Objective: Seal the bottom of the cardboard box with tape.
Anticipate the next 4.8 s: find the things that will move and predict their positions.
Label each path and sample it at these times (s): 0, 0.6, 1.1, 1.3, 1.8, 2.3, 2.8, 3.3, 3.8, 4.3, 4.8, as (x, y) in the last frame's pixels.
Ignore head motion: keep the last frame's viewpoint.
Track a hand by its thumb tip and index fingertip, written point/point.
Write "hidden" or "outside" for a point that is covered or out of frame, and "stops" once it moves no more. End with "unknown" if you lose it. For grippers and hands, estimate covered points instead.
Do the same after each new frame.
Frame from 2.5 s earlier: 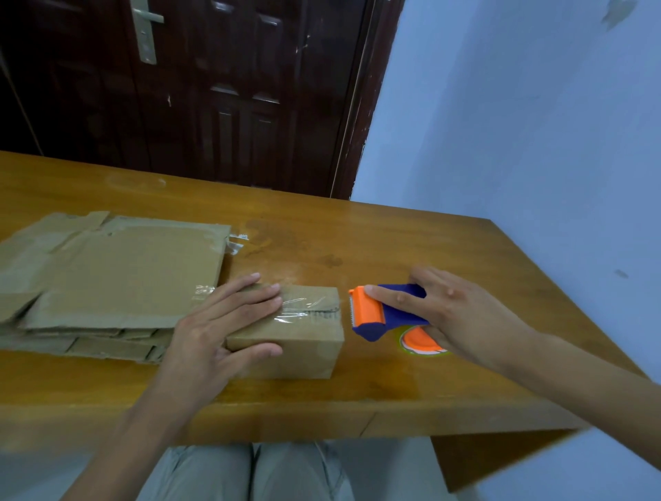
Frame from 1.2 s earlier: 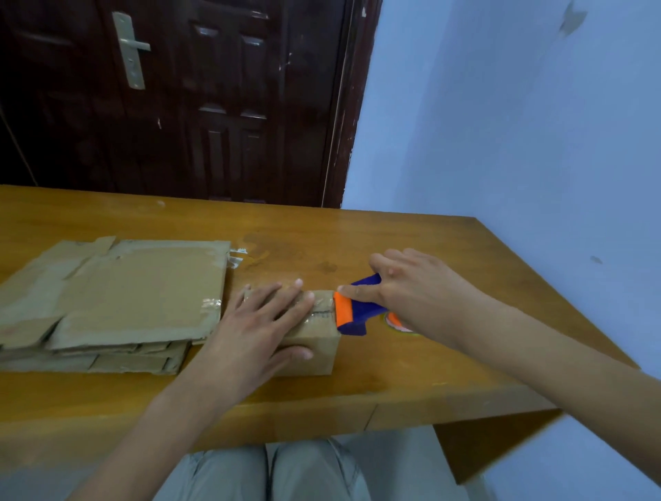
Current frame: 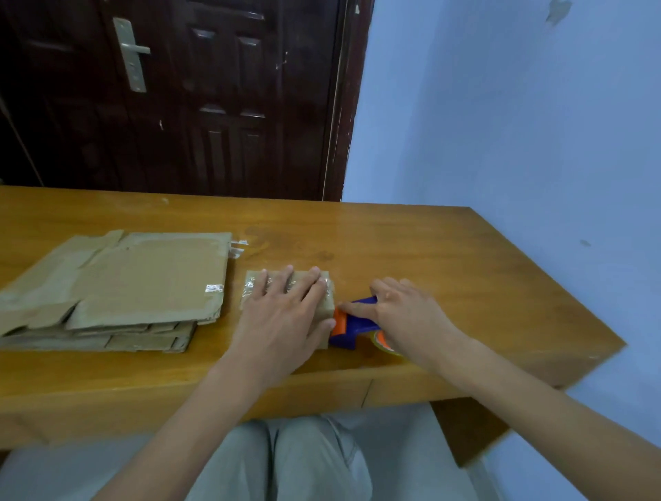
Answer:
small cardboard box: (299, 305) (304, 328) (305, 280) (300, 273) (316, 288) (309, 290) (297, 267) (304, 285) (320, 290) (317, 292) (315, 294)
blue and orange tape dispenser: (360, 321) (402, 310) (404, 308) (406, 300) (390, 273) (381, 267) (390, 264) (392, 273) (387, 280) (360, 275) (352, 273)
left hand: (331, 320)/(323, 278) (334, 327)/(340, 285) (325, 286)/(302, 249) (321, 301)/(290, 265) (323, 313)/(312, 273) (323, 309)/(265, 249) (311, 308)/(258, 249) (270, 271)/(330, 255) (301, 269)/(328, 265) (293, 274)/(307, 289) (311, 272)/(321, 283)
right hand: (372, 310)/(335, 287) (425, 314)/(379, 273) (427, 313)/(383, 271) (427, 309)/(388, 261) (419, 285)/(373, 232) (402, 279)/(362, 229) (401, 275)/(377, 221) (407, 285)/(377, 230) (396, 290)/(369, 240) (390, 280)/(340, 242) (383, 271)/(335, 241)

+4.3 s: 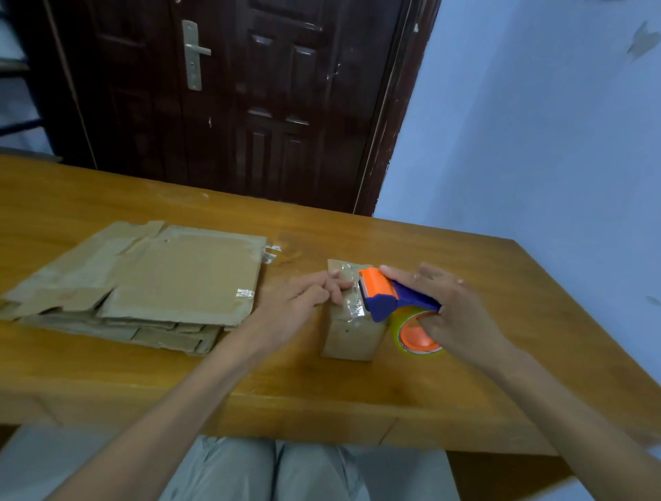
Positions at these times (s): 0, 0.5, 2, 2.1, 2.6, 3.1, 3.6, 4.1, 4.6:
small cardboard box: (351, 315) (349, 317) (358, 315) (359, 316) (366, 318) (369, 321) (373, 323) (375, 322) (382, 319)
blue and orange tape dispenser: (401, 304) (392, 300) (416, 322) (415, 324) (425, 332) (429, 340) (434, 352) (431, 351) (434, 346)
left hand: (329, 292)/(341, 310) (349, 293)/(357, 306) (342, 297)/(365, 309) (343, 296)/(368, 301) (339, 312)/(337, 325) (341, 308)/(335, 321) (351, 302)/(345, 325) (361, 303)/(344, 297) (360, 349)/(373, 301)
right hand: (432, 313)/(383, 265) (425, 303)/(378, 263) (437, 331)/(400, 287) (437, 338)/(402, 289) (452, 344)/(414, 294) (458, 356)/(421, 302) (460, 378)/(432, 311) (455, 369)/(431, 310) (459, 362)/(431, 306)

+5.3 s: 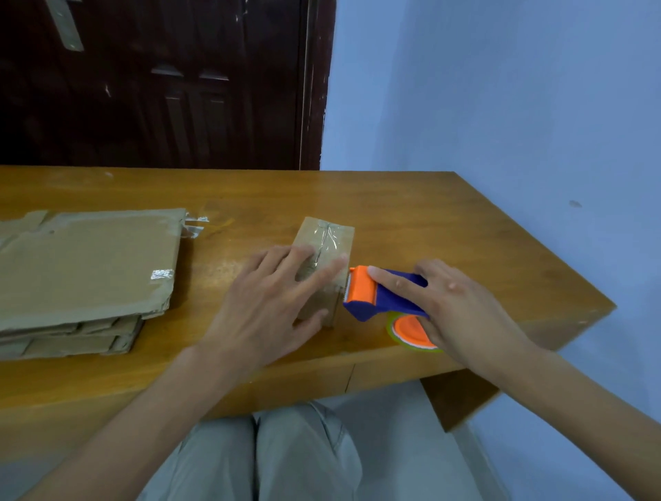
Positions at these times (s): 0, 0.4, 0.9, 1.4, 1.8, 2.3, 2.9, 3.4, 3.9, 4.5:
blue and orange tape dispenser: (390, 300) (392, 299) (385, 288) (392, 288) (388, 289) (391, 291) (386, 288) (382, 285) (384, 287) (435, 225)
left hand: (321, 311)/(327, 258) (317, 306)/(333, 260) (300, 305)/(330, 259) (295, 312)/(333, 258) (295, 310)/(332, 254) (303, 310)/(332, 249) (305, 287)/(325, 250) (306, 286)/(324, 257) (304, 288)/(323, 254) (308, 281)/(324, 246)
right hand: (414, 312)/(380, 259) (409, 293)/(367, 249) (398, 266)/(351, 239) (408, 253)/(351, 248) (402, 270)/(354, 246) (399, 277)/(357, 245) (392, 271)/(351, 245) (385, 256)/(351, 250) (393, 254)/(348, 249) (471, 210)/(410, 198)

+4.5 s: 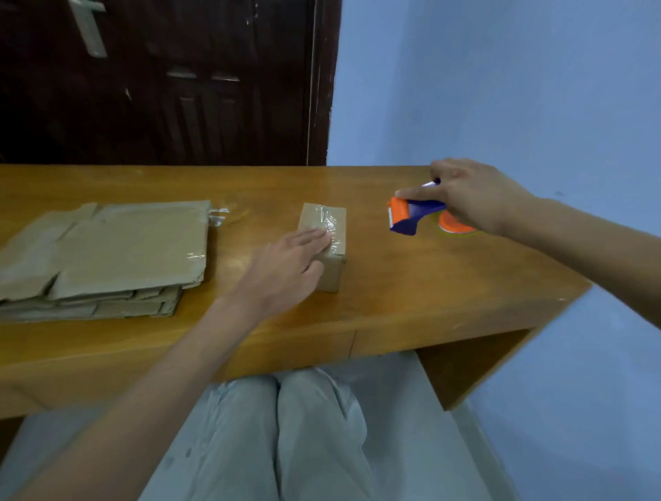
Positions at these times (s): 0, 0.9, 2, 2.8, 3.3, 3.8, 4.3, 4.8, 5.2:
blue and orange tape dispenser: (423, 210) (378, 231) (383, 237) stops
left hand: (317, 255)/(331, 228) (315, 251)/(327, 237) (299, 252)/(310, 241) (301, 256)/(307, 241) (295, 267)/(304, 242) (303, 266)/(306, 243) (305, 264)/(304, 266) (308, 256)/(304, 254) (311, 258)/(299, 257)
right hand: (455, 197)/(403, 187) (378, 247)/(374, 224) (346, 242)/(333, 242) (349, 249)/(336, 241) (352, 256)/(337, 242) (346, 258)/(337, 242) (350, 258)/(346, 239) (351, 253)/(344, 242) (338, 254)/(340, 250)

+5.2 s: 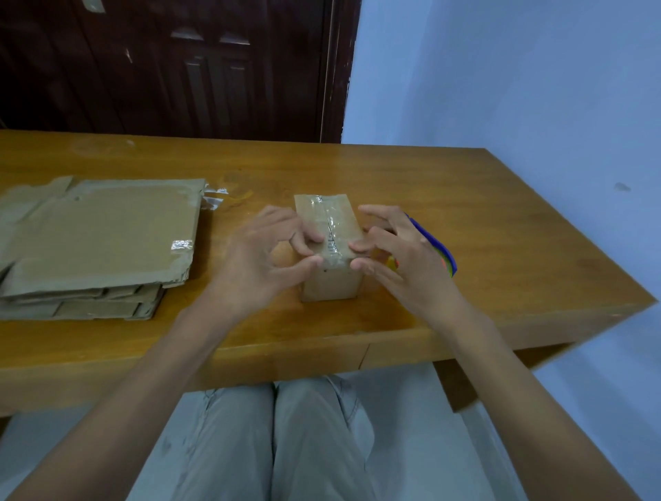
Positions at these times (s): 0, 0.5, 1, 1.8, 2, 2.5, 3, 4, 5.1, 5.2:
small cardboard box: (329, 248) (329, 247) (329, 248) (301, 249) (306, 247) (315, 254) (324, 247) (309, 258) stops
blue and orange tape dispenser: (426, 246) (426, 246) (426, 246) (426, 246) (426, 246) (415, 256) (416, 252) (409, 231) (303, 202) (319, 204)
left hand: (319, 259)/(304, 258) (343, 256)/(304, 260) (324, 265)/(306, 258) (255, 225)/(271, 215) (303, 252)/(298, 231) (356, 256)/(326, 217) (279, 235)/(332, 224) (344, 206)/(356, 231) (263, 220)/(277, 225) (276, 219)/(291, 225)
right hand: (353, 257)/(356, 250) (348, 247)/(355, 248) (337, 255)/(358, 249) (306, 281)/(286, 249) (338, 230)/(323, 212) (408, 237)/(416, 247) (427, 252)/(407, 235) (432, 249)/(407, 193) (339, 211)/(283, 164) (353, 213)/(299, 166)

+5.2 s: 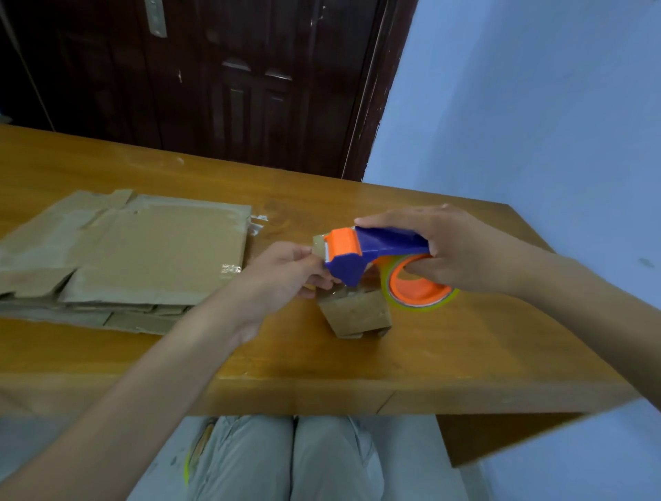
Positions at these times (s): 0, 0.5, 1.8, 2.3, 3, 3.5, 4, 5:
small cardboard box: (351, 297) (382, 298) (406, 294) (397, 293) stops
blue and orange tape dispenser: (389, 260) (444, 289) (488, 315) (483, 321) (477, 323) stops
left hand: (331, 261)/(343, 268) (380, 270)/(390, 290) (393, 287)/(375, 309) (380, 291)/(370, 315) (384, 292)/(375, 315) (377, 282)/(370, 311) (385, 280)/(365, 277) (400, 285)/(403, 286)
right hand: (402, 263)/(360, 216) (457, 297)/(421, 247) (492, 328)/(474, 270) (480, 333)/(470, 275) (479, 333)/(474, 277) (474, 337)/(472, 279) (472, 338)/(473, 278) (472, 334)/(469, 274)

